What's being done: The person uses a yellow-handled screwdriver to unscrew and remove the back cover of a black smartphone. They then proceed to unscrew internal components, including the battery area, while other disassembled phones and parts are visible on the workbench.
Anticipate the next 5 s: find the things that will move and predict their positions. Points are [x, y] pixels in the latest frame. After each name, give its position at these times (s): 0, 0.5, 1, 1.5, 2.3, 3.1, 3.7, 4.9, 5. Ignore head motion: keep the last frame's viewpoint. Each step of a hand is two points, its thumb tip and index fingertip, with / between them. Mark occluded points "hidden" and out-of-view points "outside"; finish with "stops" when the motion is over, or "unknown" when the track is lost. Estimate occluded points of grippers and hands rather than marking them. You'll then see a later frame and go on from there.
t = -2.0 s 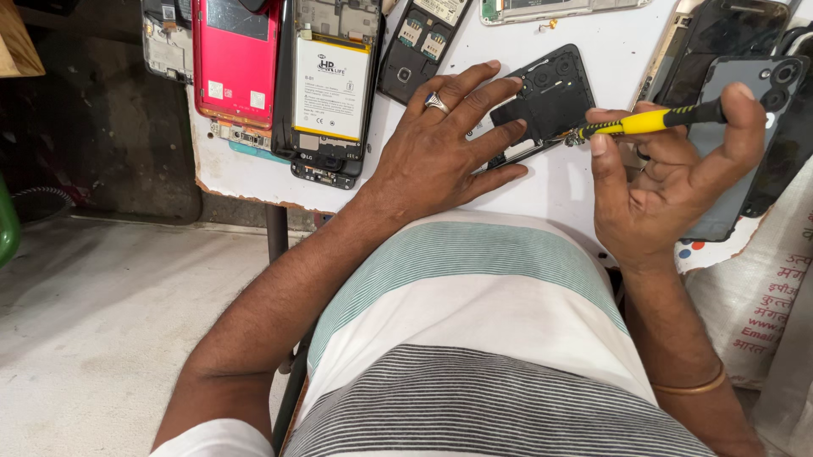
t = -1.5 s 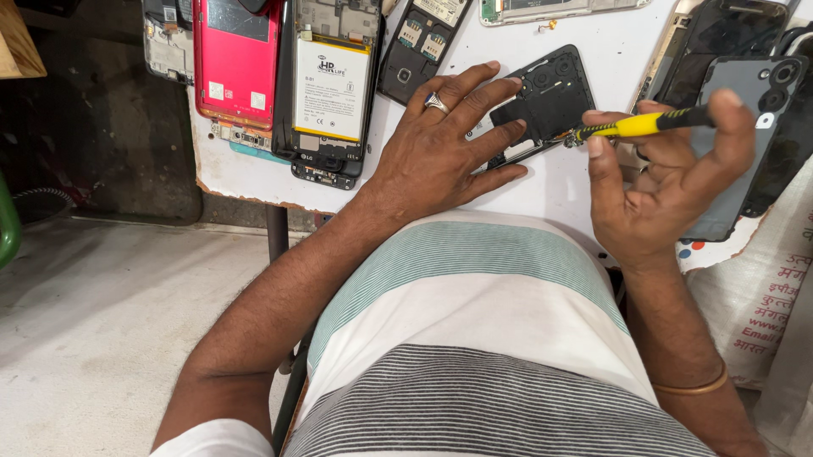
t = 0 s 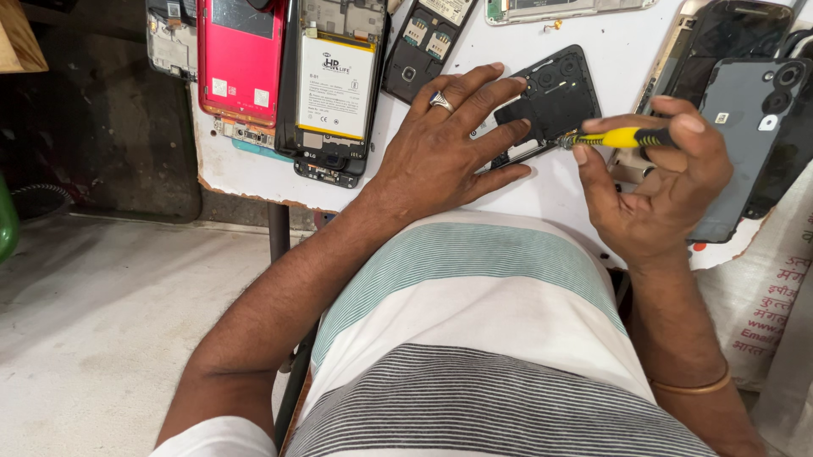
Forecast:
right hand: [584, 155]/[681, 123] [580, 148]/[674, 119] [587, 150]/[660, 113] [582, 151]/[683, 118] [581, 146]/[671, 121] [581, 148]/[674, 120] [567, 151]/[689, 118] [576, 146]/[696, 103] [576, 148]/[699, 108]

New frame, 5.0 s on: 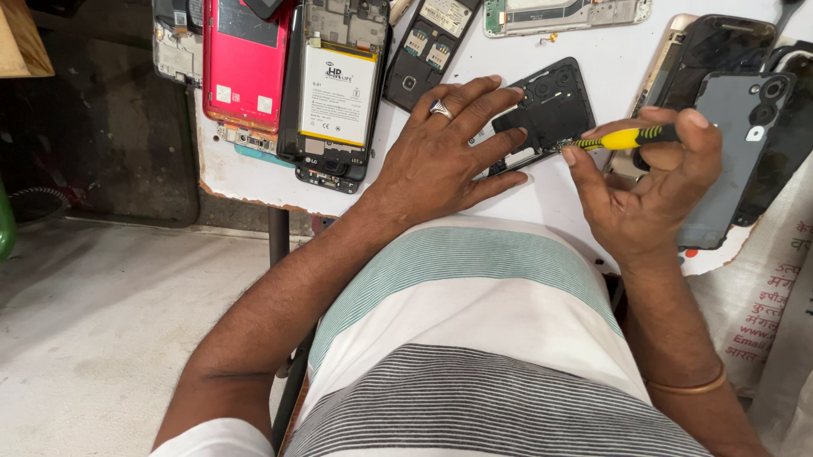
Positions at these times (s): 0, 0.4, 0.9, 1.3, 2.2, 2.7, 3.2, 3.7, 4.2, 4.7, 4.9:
yellow and black screwdriver: [620, 138] [643, 128] [641, 126] [645, 123] [651, 122] [644, 125] [611, 147] [610, 149] [584, 204] [565, 370] [528, 359]
black smartphone without back cover: [520, 121] [520, 121] [519, 120] [518, 120] [520, 120] [520, 121] [518, 122] [518, 124] [516, 182] [482, 338] [482, 338]
left hand: [523, 185]/[515, 141] [523, 184]/[516, 140] [522, 185]/[514, 140] [522, 184]/[515, 140] [522, 185]/[514, 140] [523, 185]/[515, 141] [522, 186]/[514, 141] [523, 185]/[516, 142] [518, 233]/[520, 198] outside/[730, 447] outside/[733, 429]
right hand: [572, 154]/[690, 116] [591, 147]/[728, 112] [588, 146]/[720, 111] [592, 143]/[726, 106] [596, 143]/[731, 107] [592, 145]/[723, 110] [573, 160]/[667, 133] [572, 155]/[663, 135] [564, 224]/[619, 192] [547, 381]/[579, 373] [515, 369]/[537, 357]

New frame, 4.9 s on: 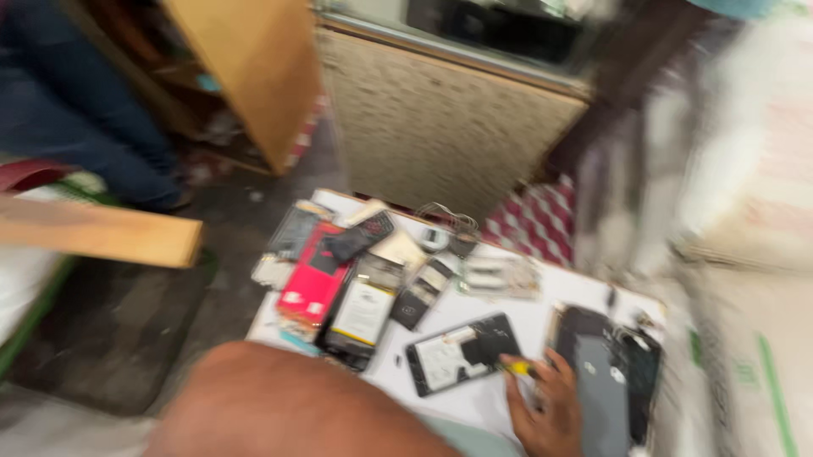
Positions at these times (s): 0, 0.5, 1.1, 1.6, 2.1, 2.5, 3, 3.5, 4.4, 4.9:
yellow and black screwdriver: [521, 368] [525, 283] [581, 200] [586, 178] [588, 176] [594, 181] [590, 169] [620, 165] [592, 169] [587, 167]
black smartphone without back cover: [462, 354] [462, 354] [495, 175] [494, 155] [499, 152] [503, 150] stops
left hand: outside/[725, 456] [609, 329]/[647, 263] [479, 227]/[477, 164] [484, 218]/[483, 145] [485, 216]/[483, 159] stops
right hand: [508, 378]/[530, 367] [509, 289]/[535, 271] [546, 202]/[628, 188] [545, 184]/[632, 163] [542, 181]/[632, 166] [557, 182]/[640, 174] [563, 177]/[638, 156] [583, 181]/[684, 159] [559, 175]/[644, 156] [558, 177]/[633, 148]

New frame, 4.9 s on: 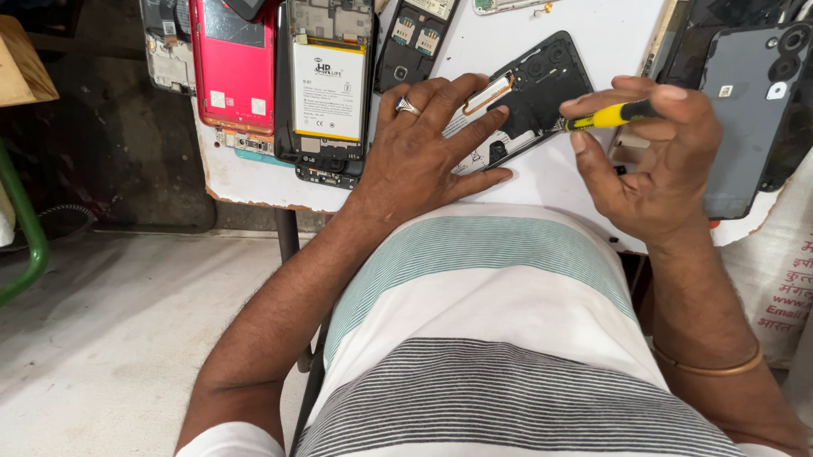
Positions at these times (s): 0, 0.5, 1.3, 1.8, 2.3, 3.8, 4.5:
yellow and black screwdriver: [608, 117] [611, 119] [622, 105] [607, 115] [637, 117] [613, 132] [595, 145]
right hand: [577, 134]/[659, 86] [579, 132]/[668, 90] [581, 125]/[690, 65] [582, 129]/[666, 84] [602, 132]/[711, 93] [568, 139]/[651, 120] [570, 146]/[649, 127]

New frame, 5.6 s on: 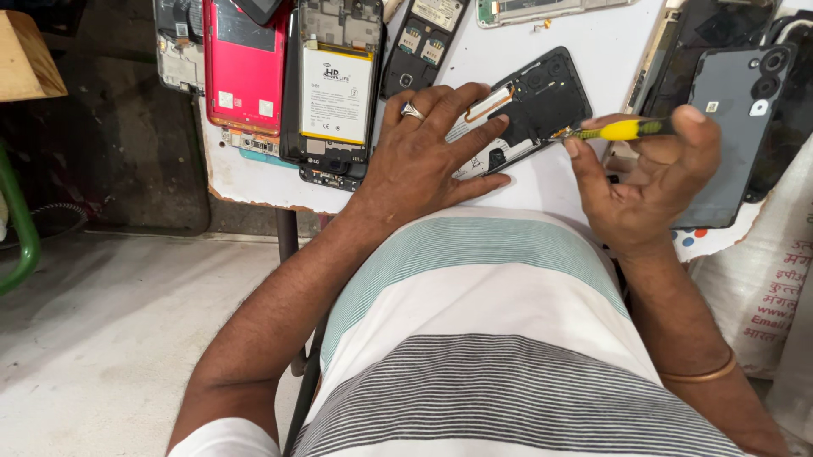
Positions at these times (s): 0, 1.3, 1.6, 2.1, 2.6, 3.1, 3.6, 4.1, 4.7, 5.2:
yellow and black screwdriver: [617, 131] [641, 118] [643, 116] [593, 153] [611, 141] [602, 145] [689, 141] [631, 106] [631, 106] [708, 111]
black smartphone without back cover: [514, 117] [516, 117] [516, 116] [513, 118] [513, 117] [515, 117] [510, 118] [548, 140] [552, 140] [537, 133]
left hand: [504, 188]/[499, 129] [503, 190]/[498, 129] [502, 190]/[497, 130] [504, 188]/[498, 129] [503, 187]/[497, 128] [502, 187]/[498, 128] [499, 178]/[501, 71] [559, 192]/[520, 57] [548, 174]/[517, 65] [530, 156]/[523, 54]
right hand: [572, 143]/[674, 111] [587, 130]/[713, 100] [587, 130]/[712, 97] [553, 151]/[633, 148] [566, 147]/[662, 133] [569, 149]/[653, 134] [634, 160]/[755, 125] [603, 147]/[594, 129] [606, 146]/[596, 128] [658, 134]/[686, 96]

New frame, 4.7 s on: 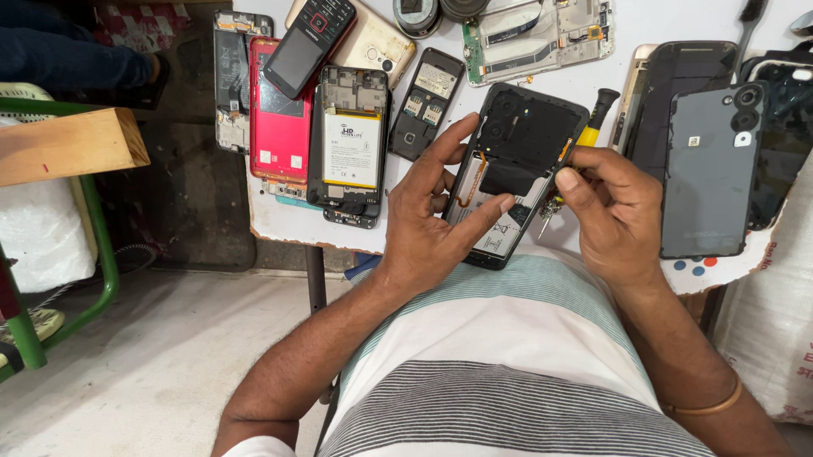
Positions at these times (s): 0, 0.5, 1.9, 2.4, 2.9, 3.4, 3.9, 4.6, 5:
yellow and black screwdriver: [584, 141] [652, 144] [602, 145] [579, 148] [576, 155] [566, 150] [577, 158] [595, 144] [589, 143]
black smartphone without back cover: [513, 174] [505, 168] [500, 149] stops
left hand: [509, 204]/[472, 116] [500, 188]/[487, 104] [509, 192]/[485, 119] [506, 199]/[481, 120] [503, 203]/[484, 121] [503, 202]/[483, 128] stops
right hand: [564, 177]/[557, 162] [612, 165]/[633, 131] [573, 154]/[660, 131] [558, 157]/[628, 127] [548, 164]/[621, 141] [540, 164]/[607, 135] [555, 170]/[628, 150] [565, 160]/[660, 134] [561, 156]/[648, 133]

